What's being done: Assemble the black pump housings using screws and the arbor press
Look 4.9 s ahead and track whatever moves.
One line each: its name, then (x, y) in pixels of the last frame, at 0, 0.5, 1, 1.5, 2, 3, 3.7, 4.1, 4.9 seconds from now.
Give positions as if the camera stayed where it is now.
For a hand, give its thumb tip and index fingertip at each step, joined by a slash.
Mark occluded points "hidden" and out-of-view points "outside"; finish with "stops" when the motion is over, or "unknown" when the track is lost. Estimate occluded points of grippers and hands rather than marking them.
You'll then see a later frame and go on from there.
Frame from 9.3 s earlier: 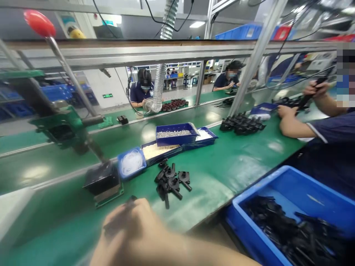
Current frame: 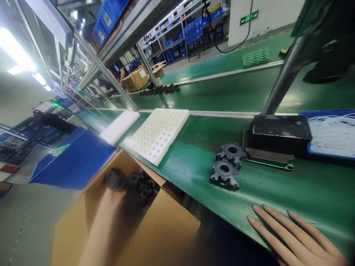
black pump housing: (231, 153) (231, 153) (231, 153) (231, 153) (231, 153) (231, 153) (231, 153) (234, 156) (223, 161)
black pump housing: (225, 173) (225, 173) (225, 173) (225, 173) (225, 173) (225, 173) (225, 173) (228, 177) (218, 180)
black pump housing: hidden (332, 192) (319, 175) (344, 209) outside outside (322, 194) (274, 176) (251, 171)
black pump housing: hidden outside outside (325, 221) (325, 220) (299, 218) (321, 234) (276, 204) (252, 196)
left hand: (121, 177)/(124, 175) outside/(349, 225) outside/(350, 190) (334, 213)/(350, 215) (316, 239)/(354, 209) (297, 229)/(317, 210) (318, 262)/(285, 190) (240, 167)/(242, 151) (228, 176)/(226, 160)

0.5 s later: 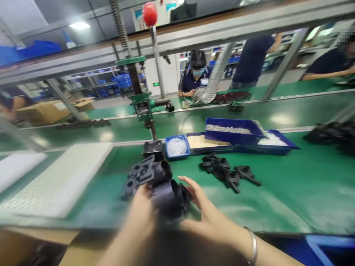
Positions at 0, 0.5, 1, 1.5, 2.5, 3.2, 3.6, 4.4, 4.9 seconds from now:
black pump housing: (135, 171) (135, 171) (135, 171) (135, 171) (135, 171) (135, 171) (137, 170) (130, 177) (129, 175)
black pump housing: (130, 187) (130, 187) (130, 187) (130, 187) (130, 187) (130, 187) (132, 188) (125, 194) (123, 192)
black pump housing: (154, 172) (162, 166) (174, 179) (179, 179) (178, 172) (166, 176) (154, 175) (144, 177) (144, 177)
black pump housing: (165, 198) (171, 185) (164, 188) (166, 188) (159, 193) (162, 196) (151, 191) (141, 194) (141, 194)
black pump housing: (183, 199) (205, 179) (201, 176) (210, 173) stops
left hand: (159, 190)/(152, 183) (172, 181)/(165, 169) (164, 182)/(172, 180) (165, 200)/(171, 177) (159, 200)/(163, 184) (165, 212)/(151, 180) (135, 176)/(138, 165) (128, 187)/(130, 175) (129, 192)/(129, 173)
right hand: (180, 220)/(181, 179) (210, 185)/(200, 171) (199, 194)/(188, 188) (188, 188)/(176, 171) (180, 176)/(173, 173) (166, 204)/(163, 177) (151, 203)/(148, 178) (142, 206)/(137, 183) (141, 209)/(138, 181)

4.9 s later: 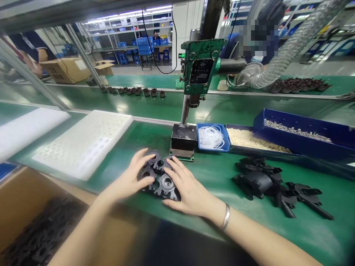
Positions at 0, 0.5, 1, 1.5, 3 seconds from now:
black pump housing: (255, 184) (255, 184) (250, 187) (244, 190) (203, 178)
left hand: (155, 180)/(155, 157) (155, 205)/(164, 166) (151, 206)/(156, 171) outside/(239, 243) (225, 220)/(223, 187)
right hand: (166, 201)/(165, 169) (165, 198)/(164, 168) (222, 186)/(226, 161) (256, 203)/(239, 185) (207, 161)/(201, 169)

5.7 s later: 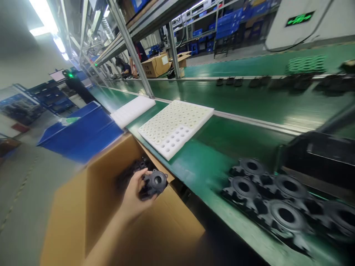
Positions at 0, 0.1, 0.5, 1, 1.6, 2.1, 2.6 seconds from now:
black pump housing: (155, 183) (183, 211) outside outside outside outside outside
left hand: (154, 192)/(147, 170) (175, 222)/(165, 190) outside outside outside (276, 246)/(300, 213) (263, 233)/(300, 200)

